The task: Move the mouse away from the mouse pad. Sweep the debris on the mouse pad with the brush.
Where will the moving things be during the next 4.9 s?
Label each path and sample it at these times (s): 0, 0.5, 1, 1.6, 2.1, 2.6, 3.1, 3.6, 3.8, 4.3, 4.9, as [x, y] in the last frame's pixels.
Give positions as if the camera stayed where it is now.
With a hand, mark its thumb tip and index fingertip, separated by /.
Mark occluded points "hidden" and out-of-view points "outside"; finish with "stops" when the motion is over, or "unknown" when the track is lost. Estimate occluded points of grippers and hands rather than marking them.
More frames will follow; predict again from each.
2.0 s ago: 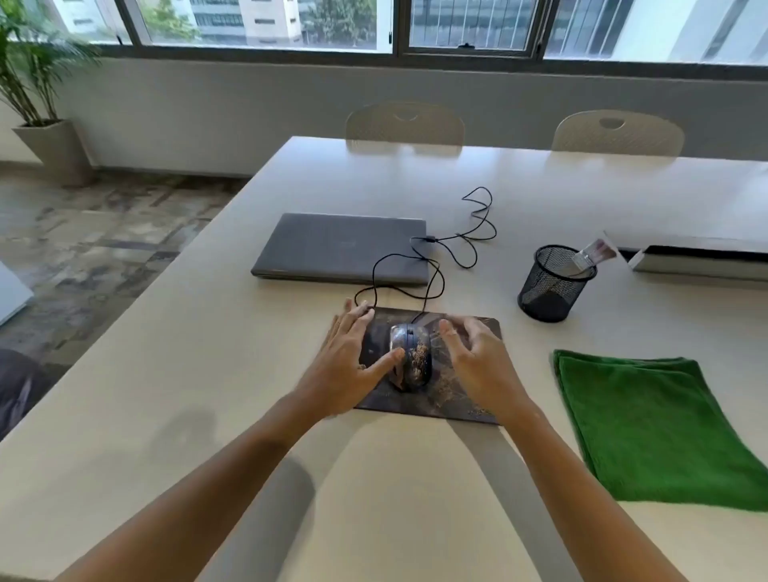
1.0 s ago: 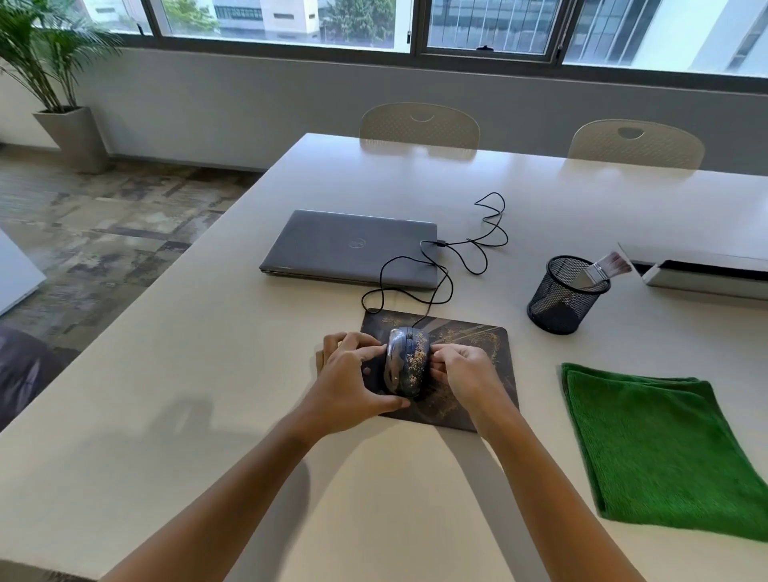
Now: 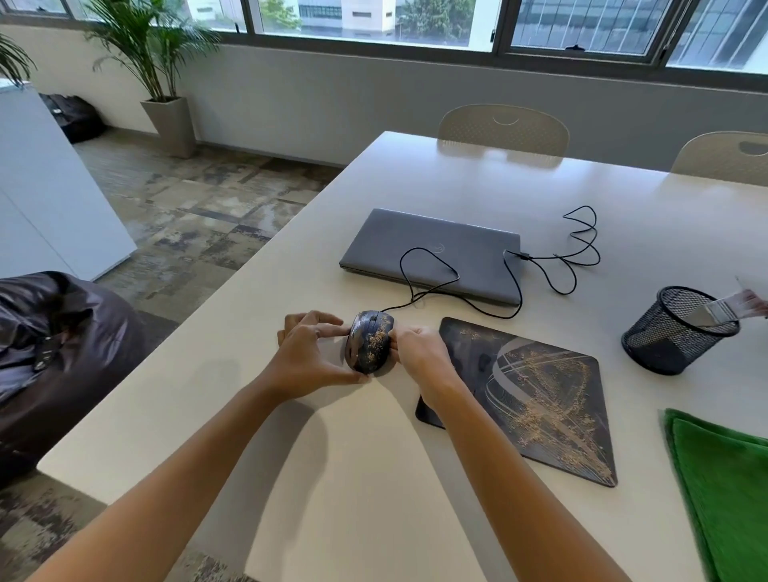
dark patterned mouse pad: [520, 396] [520, 396] [520, 396] [513, 402] [509, 422] [515, 423] stops
wooden-handled brush: [713, 313] [713, 313] [713, 313] [713, 313] [713, 313] [713, 313] [713, 313] [682, 302] [685, 297] [743, 249] [554, 330]
left hand: [371, 382]/[357, 330] [396, 382]/[362, 340] [471, 356]/[439, 336] [456, 350]/[443, 345] [444, 364]/[443, 368] [521, 352]/[505, 333] [686, 338]/[671, 296] [675, 339]/[683, 299] [680, 338]/[680, 293] [627, 291]/[608, 257] [553, 339]/[545, 337]
right hand: [393, 329]/[382, 346] [471, 332]/[459, 342] [603, 386]/[618, 378] [597, 406]/[606, 389] [594, 428]/[606, 410] [671, 392]/[681, 379] [724, 311]/[752, 314] [713, 278]/[711, 293] [711, 276]/[709, 290] [753, 236]/[744, 243] [603, 309]/[570, 313]

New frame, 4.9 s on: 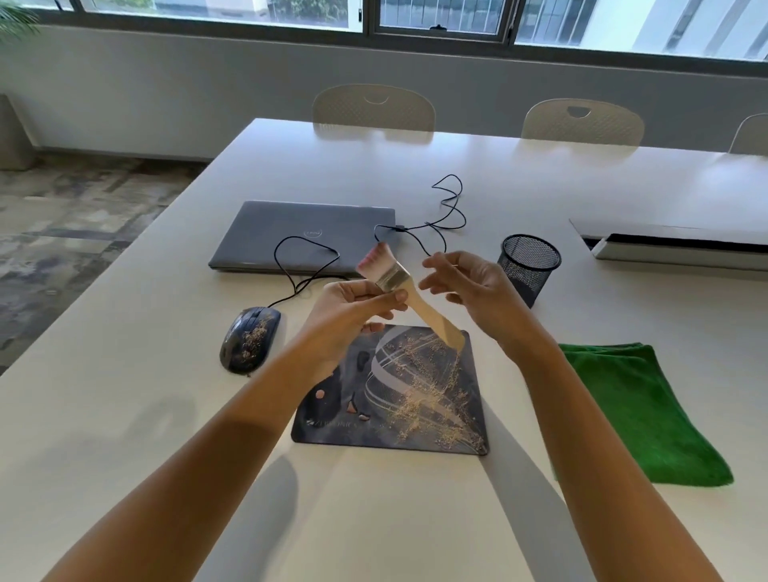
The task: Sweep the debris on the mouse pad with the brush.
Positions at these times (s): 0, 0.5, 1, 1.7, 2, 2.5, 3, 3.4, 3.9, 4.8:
wooden-handled brush: [408, 292] [409, 298] [502, 292] [485, 315] [475, 320] [484, 312] [481, 319] [480, 328] [451, 306] [456, 318]
left hand: [401, 300]/[401, 299] [403, 305]/[405, 307] [393, 437]/[361, 342] [392, 445]/[352, 346] [391, 444]/[350, 345] [392, 445]/[346, 344] stops
right hand: [437, 264]/[421, 273] [419, 313]/[416, 305] [498, 296]/[492, 284] [478, 328]/[469, 313] [471, 329]/[460, 322] [479, 324]/[467, 317] [474, 335]/[462, 329] [471, 340]/[460, 337] [448, 317]/[435, 311] [456, 326]/[439, 323]

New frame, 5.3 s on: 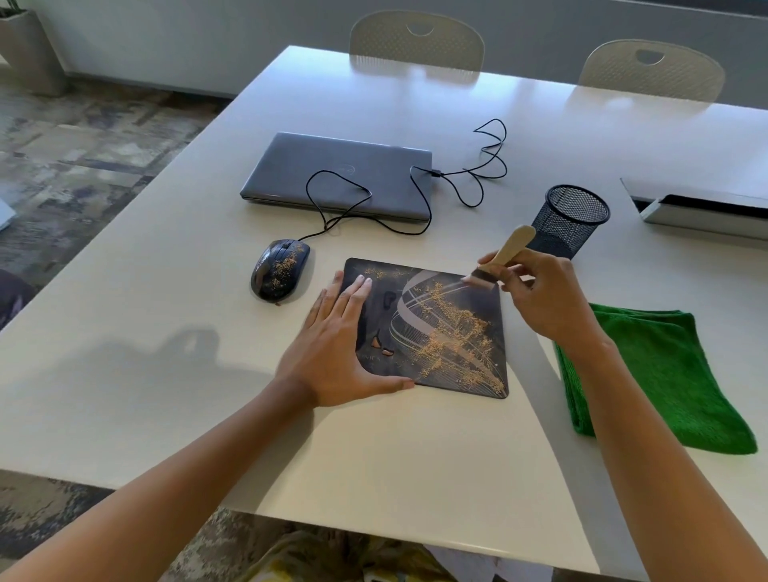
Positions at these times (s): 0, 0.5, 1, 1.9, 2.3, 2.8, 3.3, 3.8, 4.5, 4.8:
wooden-handled brush: [500, 258] [500, 273] [459, 247] [459, 248] [472, 254] [470, 264] [476, 251] [459, 253] [424, 258] [427, 257]
right hand: [492, 270]/[479, 263] [492, 278]/[480, 274] [453, 258]/[441, 251] [453, 262]/[442, 254] [467, 269]/[453, 262] [464, 277]/[452, 274] [466, 267]/[454, 262] [451, 266]/[440, 263] [423, 277]/[410, 271] [425, 270]/[410, 266]

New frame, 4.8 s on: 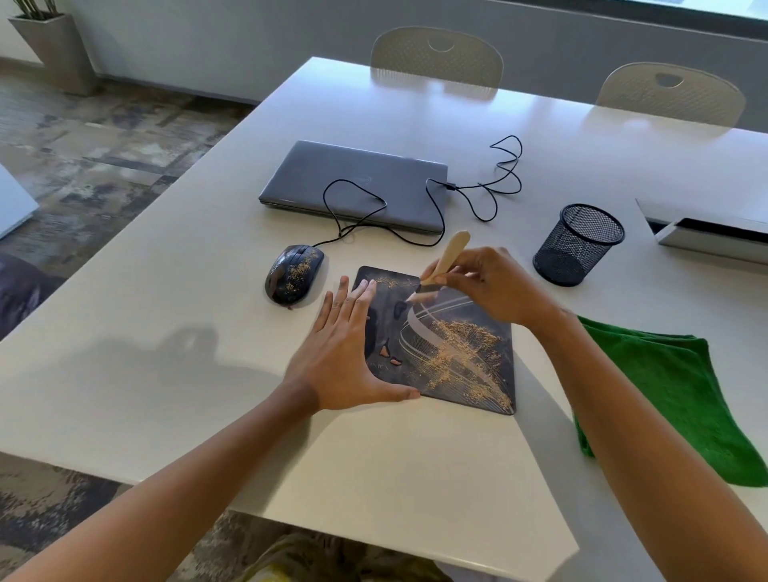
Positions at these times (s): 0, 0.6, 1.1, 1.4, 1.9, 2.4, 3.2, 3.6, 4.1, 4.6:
wooden-handled brush: [440, 269] [454, 283] [391, 244] [397, 241] [401, 252] [413, 261] [440, 249] [442, 248] [440, 254] [448, 266]
left hand: [422, 386]/[374, 279] [421, 387]/[372, 277] [419, 373]/[362, 272] [417, 363]/[359, 274] [417, 362]/[361, 278] [417, 363]/[362, 278] [421, 388]/[376, 280] stops
right hand: [437, 282]/[423, 277] [452, 296]/[436, 293] [392, 258]/[383, 255] [395, 254]/[386, 252] [400, 265]/[391, 265] [411, 277]/[399, 276] [437, 258]/[425, 256] [437, 261]/[427, 258] [434, 268]/[423, 264] [445, 277]/[431, 271]

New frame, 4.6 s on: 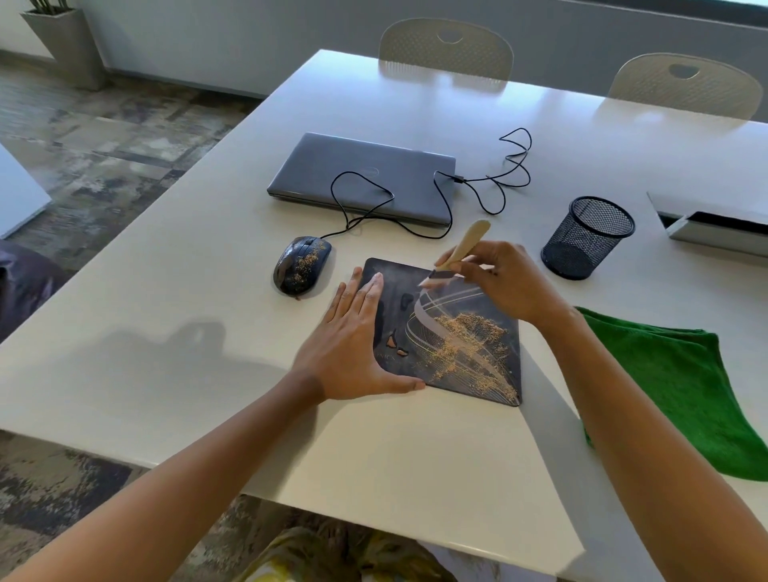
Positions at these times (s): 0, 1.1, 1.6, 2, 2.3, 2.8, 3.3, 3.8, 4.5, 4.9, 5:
wooden-handled brush: [455, 257] [459, 275] [454, 257] [429, 270] [431, 256] [405, 233] [403, 235] [432, 259] [446, 295] [444, 290] [454, 276]
left hand: [429, 378]/[382, 271] [429, 378]/[380, 272] [428, 378]/[380, 271] [428, 377]/[376, 268] [429, 377]/[374, 267] [426, 371]/[358, 258] [426, 372]/[362, 257] [429, 377]/[369, 262] [430, 378]/[372, 266] stops
right hand: [451, 269]/[438, 262] [460, 282]/[445, 280] [451, 269]/[437, 263] [432, 283]/[417, 281] [431, 273]/[416, 268] [400, 243]/[389, 237] [405, 248]/[393, 249] [431, 273]/[416, 267] [447, 306]/[432, 302] [444, 302]/[429, 301] [451, 288]/[436, 287]

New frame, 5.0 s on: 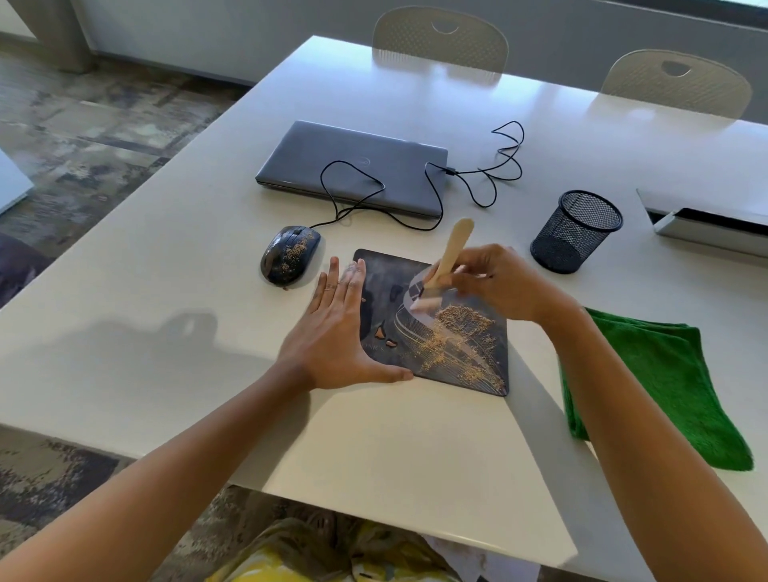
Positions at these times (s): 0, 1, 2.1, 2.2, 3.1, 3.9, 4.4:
wooden-handled brush: [443, 268] [449, 293] [471, 281] [465, 299] [460, 301] [504, 267] [507, 282]
left hand: [416, 370]/[361, 259] [411, 372]/[363, 266] [415, 377]/[372, 276] [416, 381]/[371, 280] stops
right hand: [440, 280]/[425, 278] [449, 307]/[430, 303] [473, 300]/[455, 290] [471, 316]/[449, 307] [460, 316]/[444, 310] [498, 282]/[484, 274] [503, 294]/[487, 285]

